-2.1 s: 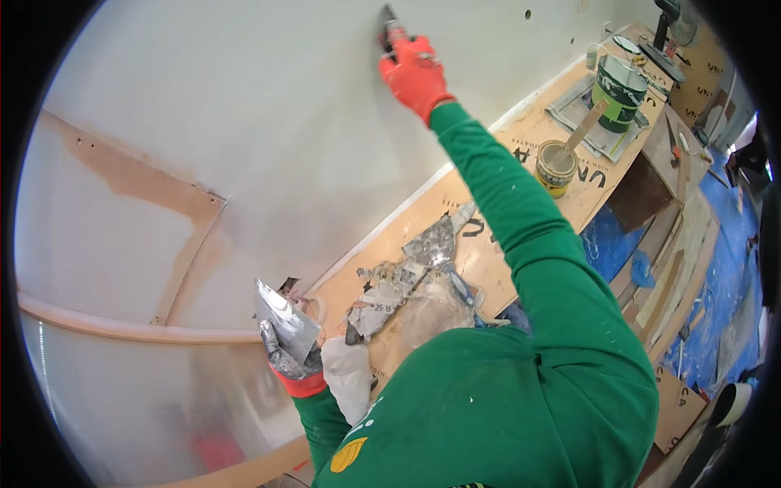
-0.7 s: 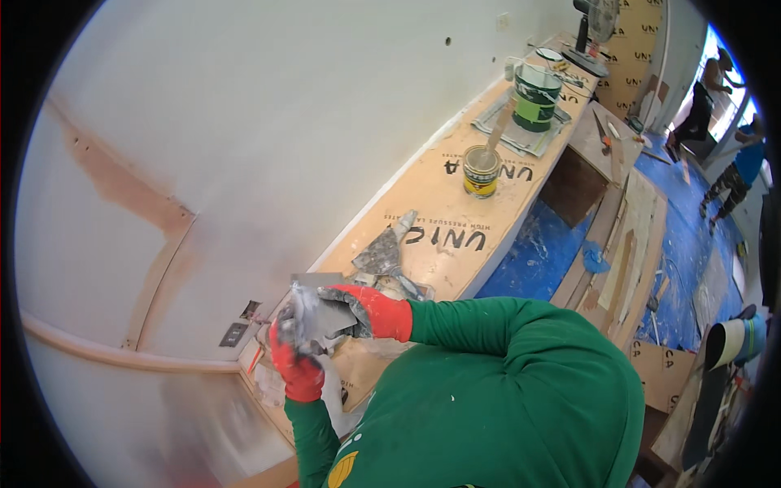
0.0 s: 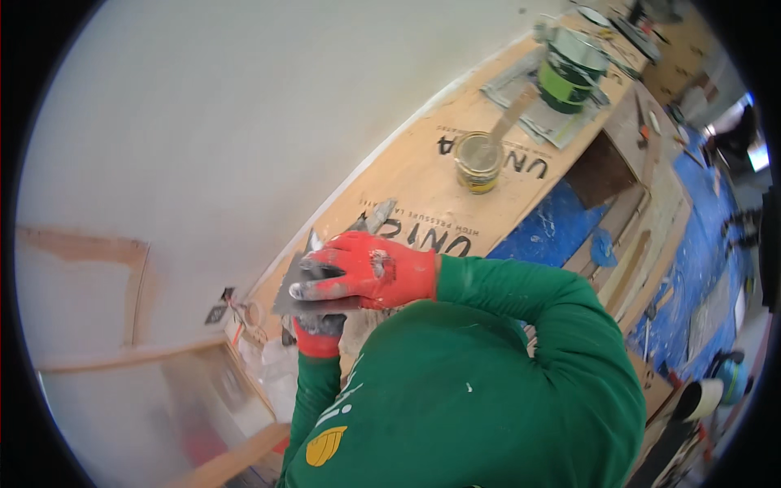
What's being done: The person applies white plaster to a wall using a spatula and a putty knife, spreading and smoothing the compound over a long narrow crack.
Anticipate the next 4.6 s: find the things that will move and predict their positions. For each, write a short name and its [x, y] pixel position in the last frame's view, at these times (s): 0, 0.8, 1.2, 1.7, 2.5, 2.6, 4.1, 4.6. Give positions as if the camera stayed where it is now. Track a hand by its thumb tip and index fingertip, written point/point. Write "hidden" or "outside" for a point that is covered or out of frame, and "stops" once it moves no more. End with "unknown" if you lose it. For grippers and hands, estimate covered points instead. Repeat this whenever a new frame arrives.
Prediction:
flat metal plaster spatula: [297, 287] [441, 176] [418, 232] [414, 129] outside outside outside [288, 65]
flat metal putty knife: [314, 248] [314, 294] [310, 269] [313, 290] [298, 277] [298, 279] [295, 275] [278, 297]
small yellow can: [478, 163] [492, 156] [505, 161] stops
left hand: [342, 295]/[313, 264] [285, 308]/[292, 291] [324, 303]/[297, 293] [309, 308]/[307, 289] [289, 305]/[280, 289] [288, 309]/[279, 292] [285, 304]/[279, 288] [270, 328]/[260, 312]
right hand: [342, 290]/[305, 278] [465, 190]/[450, 168] [436, 227]/[428, 221] [433, 137]/[427, 132] [445, 15]/[451, 7] [429, 8]/[433, 2] outside [295, 96]/[293, 66]

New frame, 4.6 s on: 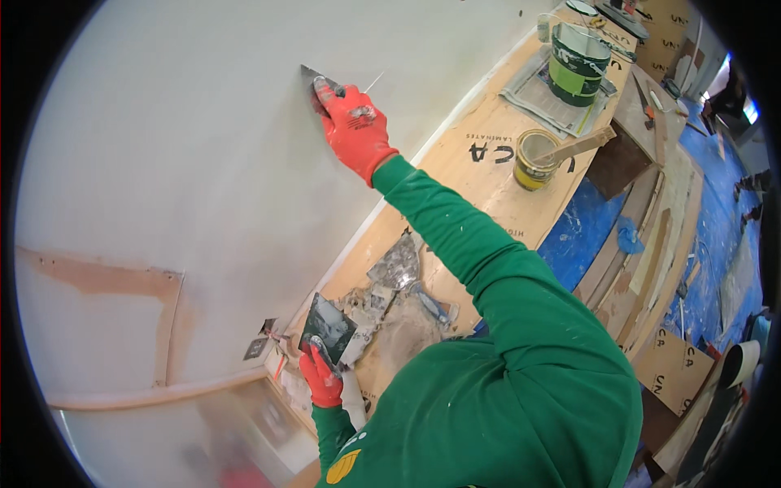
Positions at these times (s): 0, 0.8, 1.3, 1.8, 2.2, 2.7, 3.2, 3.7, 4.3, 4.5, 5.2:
flat metal plaster spatula: [317, 85] [263, 281] [465, 18] [353, 90] [251, 232] [275, 400] [469, 72] [411, 80] [313, 275] [354, 269] [417, 81]
flat metal putty knife: [327, 327] [307, 377] [311, 352] [312, 345] [295, 377] [268, 365] [265, 367] [284, 336] [297, 323] [282, 334] [279, 345]
left hand: [322, 360]/[310, 344] [310, 404]/[293, 391] [316, 379]/[293, 365] [310, 372]/[293, 357] [298, 396]/[279, 388] [287, 394]/[279, 379] [275, 376]/[247, 367] [283, 344]/[257, 337] [318, 338]/[278, 325] [280, 346]/[269, 329] [287, 353]/[262, 348]
right hand: [328, 116]/[323, 85] [280, 285]/[256, 271] [460, 35]/[465, 25] [361, 118]/[362, 97] [273, 255]/[259, 232] [302, 397]/[273, 403] [464, 91]/[468, 78] [422, 105]/[419, 89] [349, 297]/[314, 277] [382, 276]/[352, 262] [404, 108]/[418, 92]

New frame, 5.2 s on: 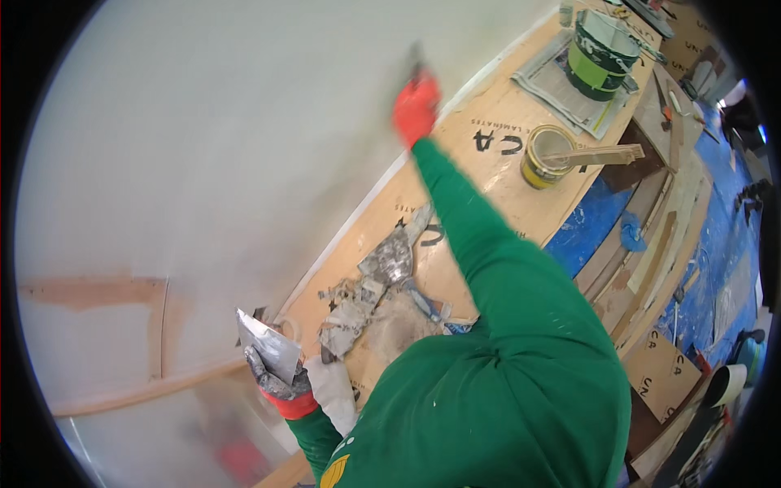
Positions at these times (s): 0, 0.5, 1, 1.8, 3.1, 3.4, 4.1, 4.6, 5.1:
flat metal plaster spatula: [415, 61] [428, 48] [378, 106] [452, 111] [628, 135] [645, 184] [608, 171] [585, 147] [652, 152]
flat metal putty knife: [269, 345] [271, 328] [284, 316] [324, 315] [430, 246] [458, 224] [518, 169] [524, 173] [509, 181]
wooden stirring stick: [594, 156] [594, 156] [594, 156] [594, 156] [594, 156] [594, 156] [576, 120] [572, 92] [627, 103]
left hand: [276, 355]/[252, 347] [294, 339]/[251, 330] [306, 330]/[256, 321] [292, 321]/[299, 293] [460, 265]/[394, 242] [444, 235]/[427, 218] [497, 169]/[514, 152] [500, 171]/[512, 151] [496, 190]/[489, 174]
right hand: [399, 91]/[416, 73] [417, 72]/[433, 55] [385, 108]/[396, 83] [443, 127]/[428, 145] [633, 134]/[629, 138] [653, 171]/[649, 160] [571, 144]/[555, 126] [560, 119]/[559, 117] [634, 94]/[622, 89]

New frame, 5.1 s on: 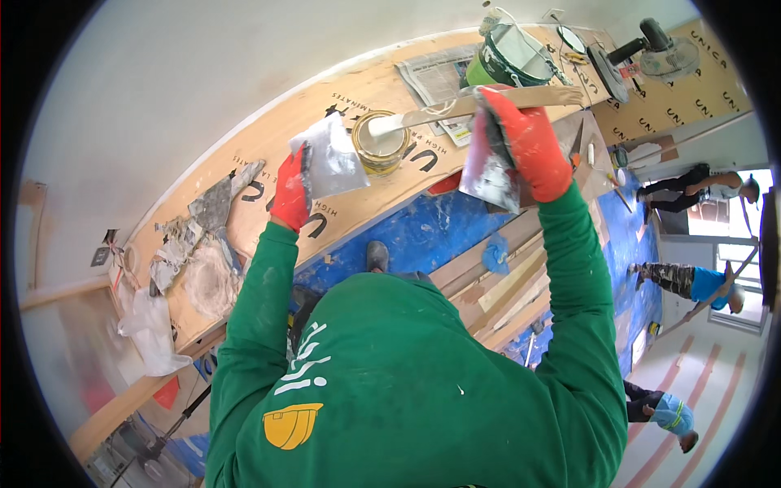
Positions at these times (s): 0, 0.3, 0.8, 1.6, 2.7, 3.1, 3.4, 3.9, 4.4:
flat metal plaster spatula: [489, 165] [521, 179] [489, 221] [520, 203] [227, 243] [187, 262] [200, 214] [355, 12] outside
flat metal putty knife: [330, 156] [355, 149] [356, 146] [353, 147] [146, 233] [140, 252] [163, 257] [149, 247] [152, 233]
wooden stirring stick: [473, 105] [483, 104] [470, 131] [492, 116] [433, 108] stops
left hand: [311, 160]/[314, 144] [326, 134]/[348, 135] [326, 128]/[350, 131] [330, 143]/[339, 135] [168, 259]/[126, 252] [133, 279]/[140, 255] [159, 270]/[155, 245] [139, 269]/[128, 248] [141, 262]/[130, 237]
right hand: [487, 97]/[481, 92] [505, 98]/[493, 89] [470, 145]/[469, 115] [494, 124]/[491, 100] [250, 271]/[236, 246] [190, 273]/[196, 260] [211, 229]/[208, 205] [347, 28]/[355, 27] [359, 11]/outside

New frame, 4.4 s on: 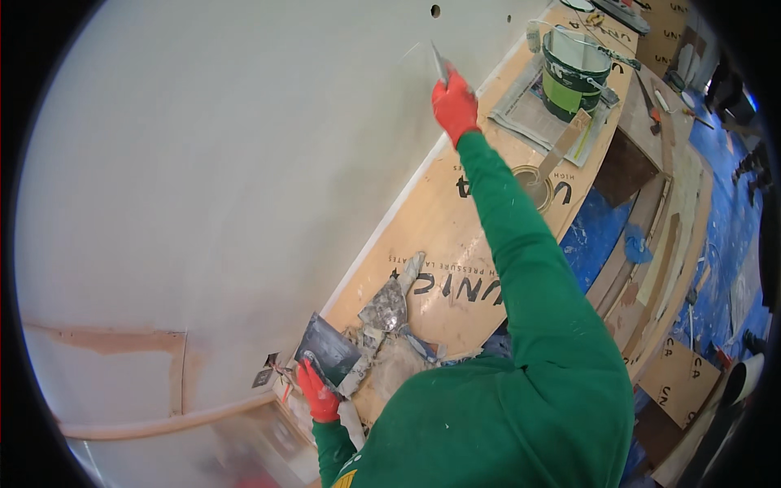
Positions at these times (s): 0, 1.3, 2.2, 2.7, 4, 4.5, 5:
flat metal plaster spatula: [439, 65] [236, 305] [291, 397] [393, 209] [331, 161] [263, 289] [261, 357]
flat metal putty knife: [327, 349] [303, 426] [284, 403] [362, 355] [316, 382] [296, 419] [289, 432]
left hand: [322, 377]/[304, 357] [303, 444]/[288, 435] [286, 415]/[275, 404] [362, 373]/[355, 355] [309, 403]/[300, 388] [298, 438]/[287, 430] [300, 445]/[278, 444]
right hand: [436, 83]/[441, 66] [252, 326]/[232, 308] [315, 404]/[292, 398] [410, 228]/[403, 206] [341, 189]/[334, 162] [277, 308]/[255, 291] [280, 363]/[260, 355]

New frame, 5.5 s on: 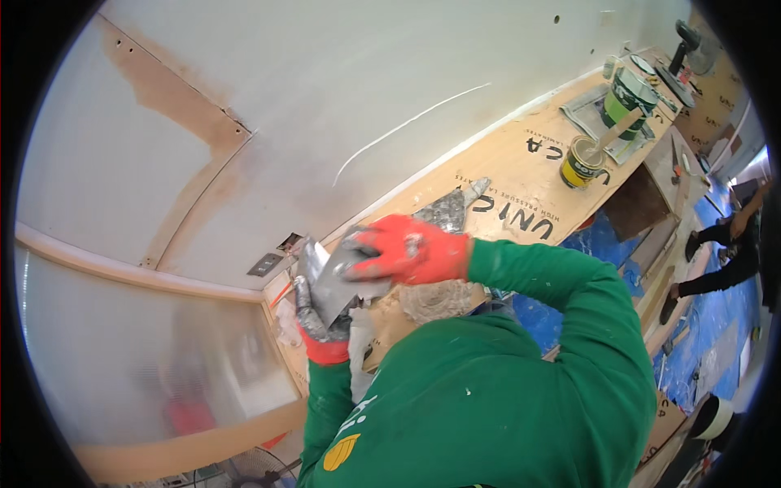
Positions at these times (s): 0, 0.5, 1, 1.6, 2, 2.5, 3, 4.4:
flat metal plaster spatula: [348, 274] [489, 179] [513, 79] [499, 74] [435, 107] [339, 179] [287, 258] [526, 110]
flat metal putty knife: [314, 266] [427, 245] [414, 228] [379, 255] [333, 290] [305, 323] [302, 319] [402, 230]
left hand: [309, 289]/[313, 271] [420, 267]/[426, 240] [407, 254]/[402, 232] [367, 274]/[358, 256] [321, 312]/[313, 296] [295, 342]/[291, 327] [310, 336]/[283, 321] [391, 253]/[386, 232]
right hand: [383, 277]/[346, 272] [496, 212]/[498, 176] [507, 94]/[515, 80] [497, 94]/[502, 77] [429, 131]/[436, 104] [338, 203]/[335, 174] [313, 285]/[288, 262] [518, 114]/[527, 104]

